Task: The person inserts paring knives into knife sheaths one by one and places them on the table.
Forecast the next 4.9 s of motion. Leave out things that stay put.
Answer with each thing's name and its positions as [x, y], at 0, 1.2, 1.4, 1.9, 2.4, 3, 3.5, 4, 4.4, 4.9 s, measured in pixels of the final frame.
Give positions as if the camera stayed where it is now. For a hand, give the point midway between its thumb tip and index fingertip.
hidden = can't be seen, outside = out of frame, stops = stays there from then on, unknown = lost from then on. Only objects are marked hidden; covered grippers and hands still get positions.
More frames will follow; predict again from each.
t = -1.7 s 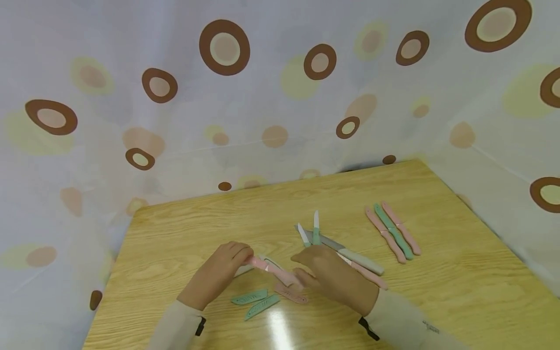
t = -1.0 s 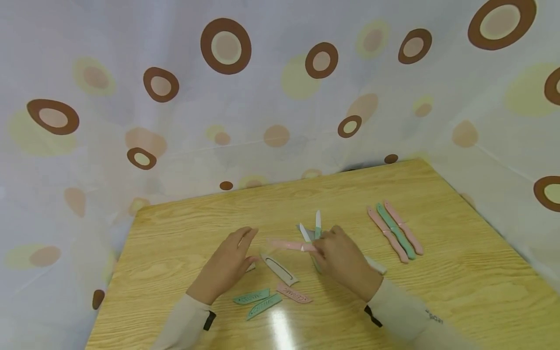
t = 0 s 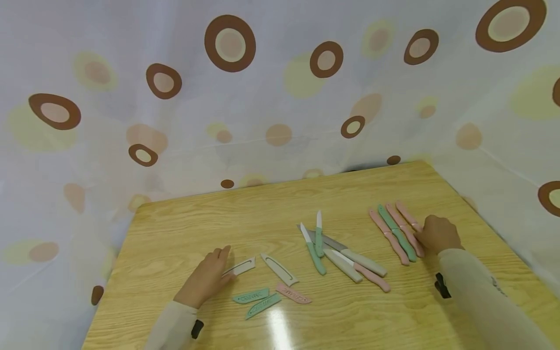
cream knife with steel blade: [351, 255] [351, 255] [351, 255] [351, 255] [351, 255] [353, 252] [376, 258] [365, 261] [331, 271] [322, 273]
cream slotted sheath: [241, 267] [241, 267] [241, 267] [241, 266] [239, 235] [241, 243] [246, 243] [247, 245] [252, 248] [252, 249]
left hand: [241, 258] [246, 268] [245, 268] [241, 265] [244, 235] [244, 243] [249, 242] [251, 242] [255, 245] [256, 247]
right hand: [421, 233] [384, 235] [375, 244] [370, 252] [366, 249] [363, 254] [389, 266] [373, 261] [343, 266] [334, 268]

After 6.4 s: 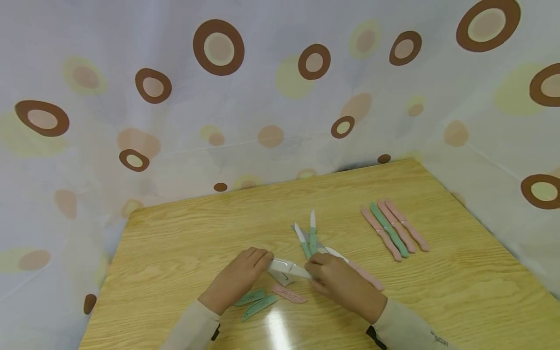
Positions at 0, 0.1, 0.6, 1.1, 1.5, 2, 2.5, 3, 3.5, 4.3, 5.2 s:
cream knife with steel blade: [296, 271] [297, 271] [330, 257] [416, 222] [419, 227] stops
cream slotted sheath: [276, 265] [277, 266] [305, 248] [398, 204] [404, 210] stops
second cream knife with steel blade: [322, 251] [322, 251] [322, 251] [322, 251] [322, 251] [322, 251] [322, 251] [322, 251] [328, 260] [330, 281] [349, 270]
second cream slotted sheath: [281, 277] [281, 277] [281, 277] [273, 271] [273, 271] [273, 274] [274, 272] [271, 275] [272, 275] [273, 273] [271, 255]
left hand: [275, 260] [276, 260] [266, 248] [275, 262] [277, 265] [278, 266] [275, 262] [271, 267] [273, 267] [273, 266] [272, 248]
right hand: [313, 272] [315, 272] [347, 262] [419, 228] [424, 233] [423, 230] [362, 245] [342, 266] [353, 274] [356, 295] [379, 285]

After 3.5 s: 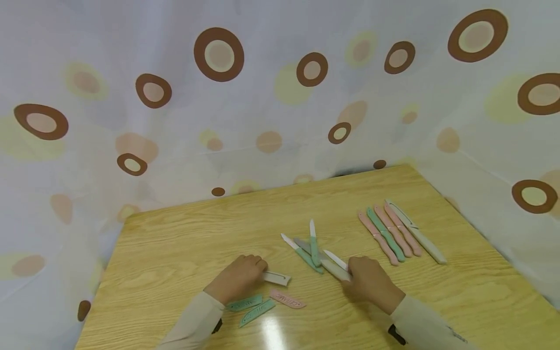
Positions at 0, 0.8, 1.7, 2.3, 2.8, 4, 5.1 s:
second cream knife with steel blade: [327, 263] [330, 284] [349, 273] [337, 277] [334, 277] [309, 274] [432, 228]
second cream slotted sheath: [273, 278] [274, 276] [272, 257] [267, 250] [266, 250] [286, 265] [414, 213]
left hand: [271, 271] [271, 270] [271, 252] [268, 248] [266, 249] [282, 260] [258, 287]
right hand: [351, 277] [355, 298] [378, 288] [366, 289] [364, 290] [338, 280] [449, 248]

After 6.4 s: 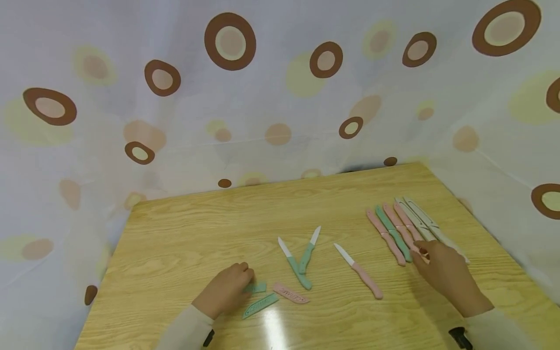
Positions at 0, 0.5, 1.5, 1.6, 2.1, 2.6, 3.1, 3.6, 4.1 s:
green paring knife with white blade: [294, 263] [294, 263] [292, 264] [291, 266] [289, 272] [307, 267] [304, 272] [302, 271] [295, 274]
green patterned sheath: [253, 288] [256, 283] [264, 259] [262, 260] [261, 260] [256, 254] [260, 255] [262, 257] [276, 267]
left hand: [259, 284] [260, 278] [268, 258] [267, 259] [265, 259] [261, 251] [264, 252] [267, 255] [277, 261]
right hand: [412, 246] [375, 282] [308, 280] [311, 280] [315, 283] [333, 278] [334, 280] [332, 279] [322, 280]

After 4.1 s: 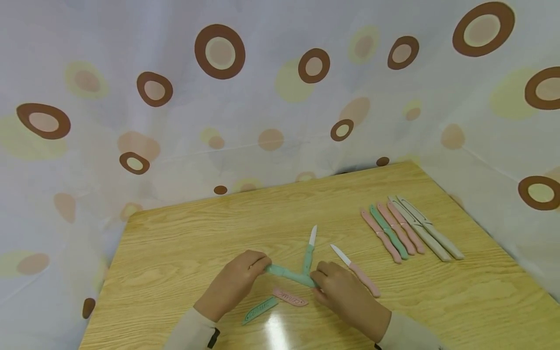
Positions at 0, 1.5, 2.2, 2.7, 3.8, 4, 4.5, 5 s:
green paring knife with white blade: [291, 275] [446, 225] [442, 227] stops
green patterned sheath: [273, 269] [431, 210] stops
second green paring knife with white blade: [310, 250] [310, 250] [310, 250] [310, 250] [309, 252] [309, 254] [299, 256] [302, 273]
second green patterned sheath: [261, 309] [262, 307] [263, 304] [258, 284] [260, 266] stops
left hand: [274, 263] [270, 306] [268, 303] [264, 282] [265, 264] [267, 263] [263, 260] [264, 259]
right hand: [319, 281] [457, 240] [454, 239] [432, 227] [320, 262] [320, 264] [319, 270] [326, 285]

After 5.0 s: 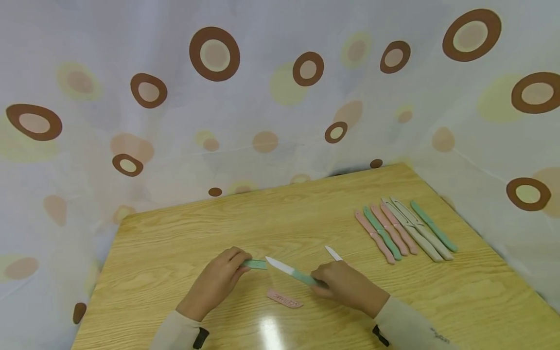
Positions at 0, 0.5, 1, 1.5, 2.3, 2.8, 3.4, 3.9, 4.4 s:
second green paring knife with white blade: [297, 274] [300, 279] [291, 279] [288, 278] [360, 241] [406, 223] [440, 219] stops
second green patterned sheath: [253, 264] [254, 267] [266, 274] [267, 273] [342, 226] [393, 207] [427, 202] [426, 204] [425, 206]
left hand: [259, 261] [260, 264] [270, 270] [270, 269] [278, 271] [282, 281] [280, 284] stops
right hand: [321, 286] [326, 284] [317, 281] [313, 282] [380, 261] [421, 247] [449, 236] unknown

